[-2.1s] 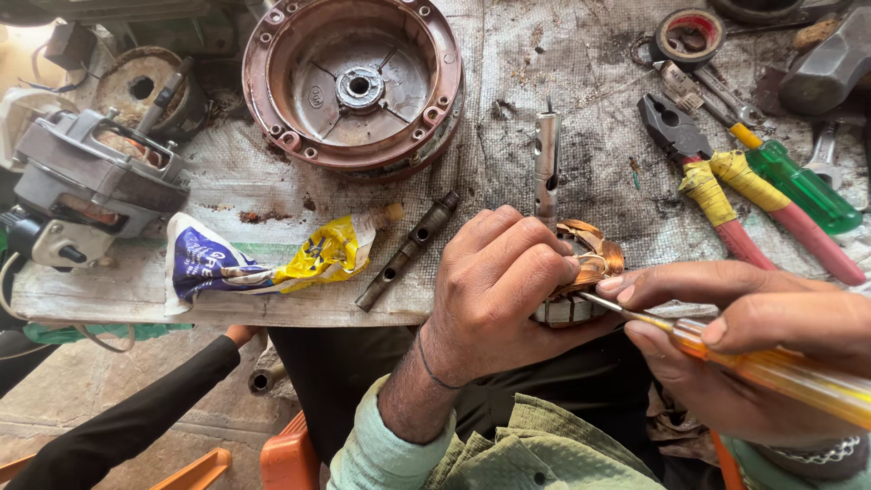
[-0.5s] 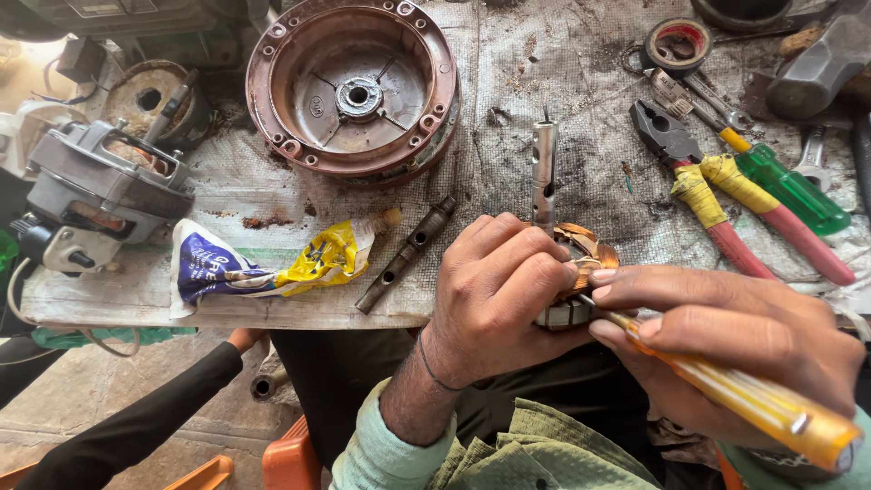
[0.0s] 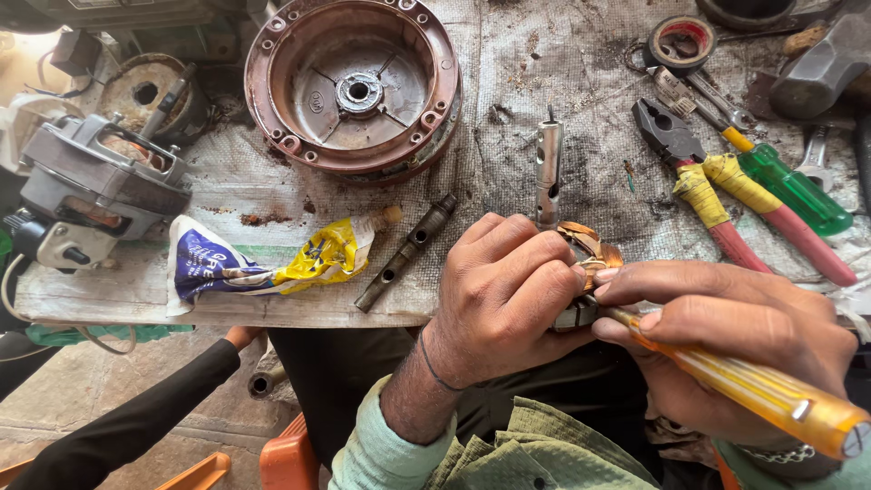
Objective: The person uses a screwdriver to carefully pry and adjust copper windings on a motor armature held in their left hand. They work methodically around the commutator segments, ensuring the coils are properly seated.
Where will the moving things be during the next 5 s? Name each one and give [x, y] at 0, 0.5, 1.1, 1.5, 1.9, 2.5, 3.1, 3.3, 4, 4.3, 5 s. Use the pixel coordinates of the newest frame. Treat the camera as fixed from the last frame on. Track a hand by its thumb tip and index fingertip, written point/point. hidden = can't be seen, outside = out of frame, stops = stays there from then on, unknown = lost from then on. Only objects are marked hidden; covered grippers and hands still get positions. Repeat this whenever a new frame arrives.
yellow-orange handled screwdriver: [732, 378] [717, 403] [738, 411] [733, 392] [732, 392] [729, 358] [737, 393] [730, 398] [724, 383] [709, 399] [710, 393]
left hand: [605, 323]/[575, 283] [611, 316]/[568, 280] [614, 312]/[569, 278] [613, 311]/[572, 279] [614, 313]/[569, 282] [617, 314]/[580, 279] [624, 313]/[581, 245] [616, 310]/[576, 247] [615, 306]/[578, 246] [611, 308]/[577, 251] [609, 316]/[584, 254]
right hand: [609, 339]/[677, 306] [637, 374]/[673, 344] [669, 396]/[706, 371] [645, 368]/[664, 352] [642, 352]/[677, 329] [618, 315]/[663, 292] [637, 337]/[707, 314] [641, 350]/[703, 344] [641, 351]/[692, 327] [605, 354]/[647, 322] [612, 372]/[637, 343]

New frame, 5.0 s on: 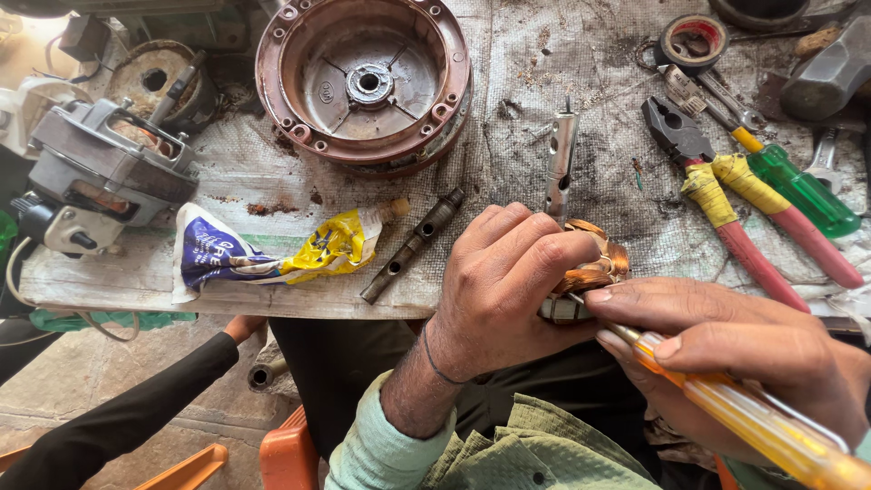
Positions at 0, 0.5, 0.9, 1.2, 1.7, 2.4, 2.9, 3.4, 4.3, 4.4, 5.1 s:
copper-wound motor armature with steel shaft: [580, 269] [581, 271] [584, 269] [587, 267] [582, 267] [551, 265] [549, 269] [546, 263] [587, 273] stops
yellow-orange handled screwdriver: [714, 392] [721, 390] [735, 362] [740, 349] [750, 370] [757, 343] [742, 354] [752, 363] [751, 380] [748, 376] [740, 382]
left hand: [613, 314]/[590, 251] [616, 317]/[594, 249] [623, 315]/[604, 253] [626, 312]/[604, 254] [625, 306]/[600, 246] [588, 314]/[574, 236] [580, 308]/[575, 245] [600, 294]/[569, 238] [625, 332]/[608, 274] [623, 333]/[606, 275] [616, 321]/[603, 267]
right hand: [615, 370]/[642, 340] [623, 358]/[677, 329] [633, 329]/[691, 304] [636, 318]/[691, 293] [634, 332]/[699, 304] [669, 307]/[740, 287] [643, 313]/[710, 292] [665, 324]/[726, 308] [667, 349]/[743, 322] [665, 347]/[739, 317] [638, 321]/[662, 311]

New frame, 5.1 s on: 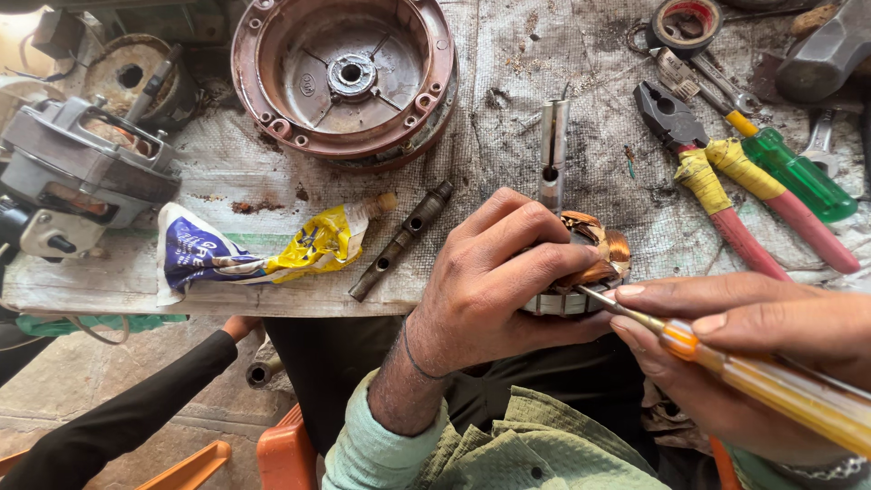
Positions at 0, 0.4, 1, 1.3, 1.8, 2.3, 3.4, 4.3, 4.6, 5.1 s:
yellow-orange handled screwdriver: [735, 370] [739, 341] [730, 370] [694, 421] [732, 368] [706, 408] [718, 398] [731, 372] [725, 384] [743, 318]
left hand: [610, 312]/[595, 257] [610, 315]/[589, 254] [594, 321]/[581, 266] [584, 326]/[578, 266] [604, 317]/[578, 266] [591, 323]/[579, 265] [594, 327]/[586, 267] [594, 332]/[593, 268] [599, 328]/[594, 268] [610, 318]/[590, 265]
right hand: [633, 311]/[657, 300] [668, 315]/[733, 279] [639, 361]/[683, 368] [640, 410]/[626, 375] [664, 351]/[701, 317] [619, 367]/[656, 341] [604, 364]/[634, 327] [601, 334]/[664, 302] [606, 334]/[664, 306] [652, 314]/[683, 281]

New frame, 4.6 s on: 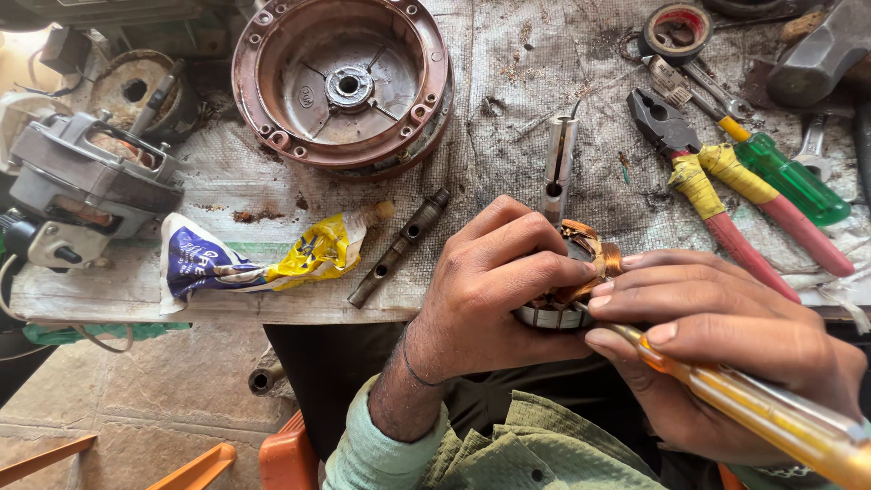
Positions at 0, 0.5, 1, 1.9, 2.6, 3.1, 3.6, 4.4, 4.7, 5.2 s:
yellow-orange handled screwdriver: [721, 388] [740, 322] [732, 333] [721, 351] [727, 342] [754, 317] [738, 316] [747, 324] [744, 337] [687, 402]
left hand: [597, 333]/[590, 272] [607, 323]/[587, 270] [597, 328]/[590, 273] [599, 321]/[585, 267] [597, 317]/[584, 266] [595, 320]/[573, 256] [597, 318]/[580, 260] [604, 313]/[581, 253] [606, 317]/[583, 257] [596, 321]/[582, 259]
right hand: [603, 339]/[659, 310] [649, 318]/[679, 285] [636, 330]/[696, 298] [596, 321]/[670, 296] [622, 316]/[695, 294] [662, 309]/[665, 285] [638, 301]/[681, 274] [659, 301]/[667, 281] [657, 308]/[691, 297] [601, 362]/[634, 323]

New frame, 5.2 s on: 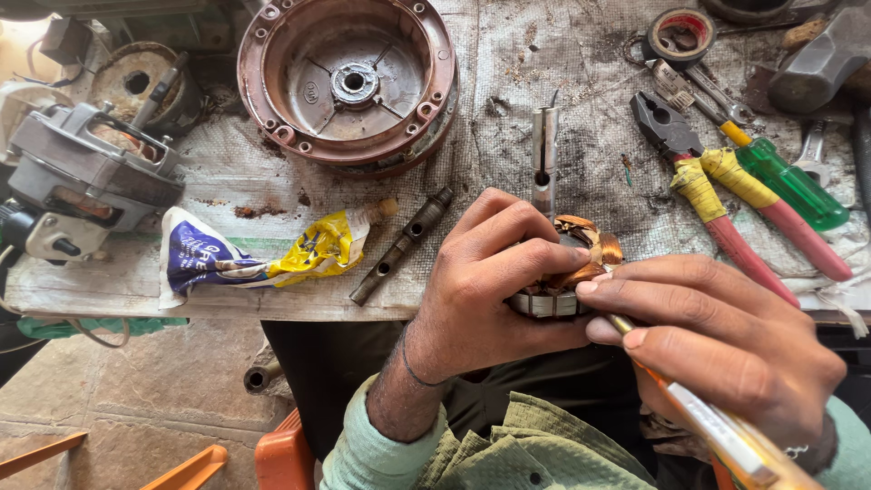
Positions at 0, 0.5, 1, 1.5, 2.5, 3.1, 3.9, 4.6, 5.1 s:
copper-wound motor armature with steel shaft: [563, 268] [564, 266] [562, 265] [564, 266] [564, 265] [566, 266] [568, 256] [544, 244] [542, 246]
yellow-orange handled screwdriver: [687, 403] [730, 328] [733, 366] [732, 361] [742, 395] [728, 394] [767, 370] [735, 296] [703, 315]
left hand: [596, 322]/[583, 260] [604, 312]/[587, 262] [600, 309]/[582, 253] [605, 313]/[587, 256] [604, 313]/[583, 258] [599, 315]/[583, 266] [610, 306]/[585, 253] [587, 279]/[556, 231] [580, 281]/[558, 235]
right hand: [601, 362]/[637, 323] [627, 291]/[679, 272] [622, 323]/[675, 295] [635, 334]/[680, 302] [641, 355]/[685, 325] [647, 374]/[658, 328] [686, 347]/[739, 339] [647, 288]/[698, 258] [611, 296]/[653, 271]

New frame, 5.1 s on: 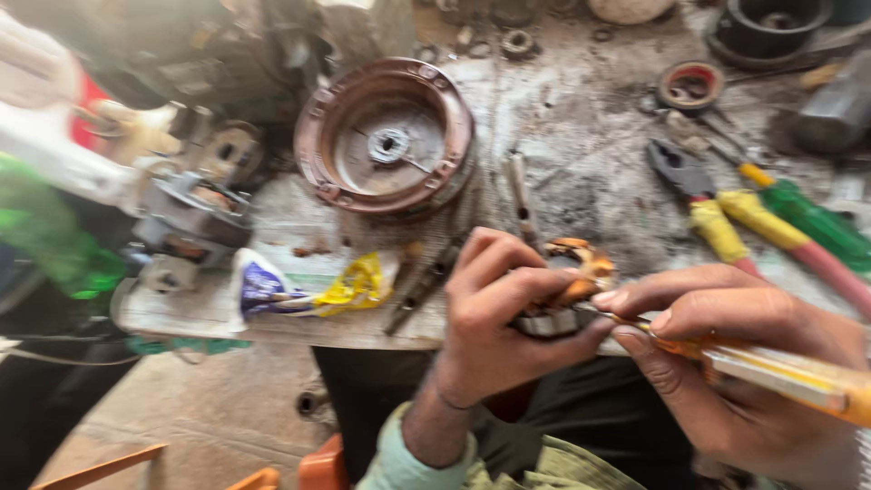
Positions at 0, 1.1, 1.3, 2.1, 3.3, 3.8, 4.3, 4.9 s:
yellow-orange handled screwdriver: [728, 359] hidden hidden [740, 300] [737, 331] [708, 351] [715, 354] [755, 318]
left hand: [603, 320]/[576, 274] [628, 325]/[586, 288] [627, 324]/[585, 286] [626, 321]/[588, 282] [612, 323]/[583, 273] [611, 332]/[591, 274] [611, 329]/[588, 279] [608, 320]/[579, 278]
right hand: [634, 336]/[670, 312] [686, 301]/[713, 279] [693, 300]/[713, 277] [717, 277]/[719, 262] [628, 324]/[645, 295] [599, 328]/[617, 297] [611, 343]/[625, 309] [636, 324]/[652, 302]

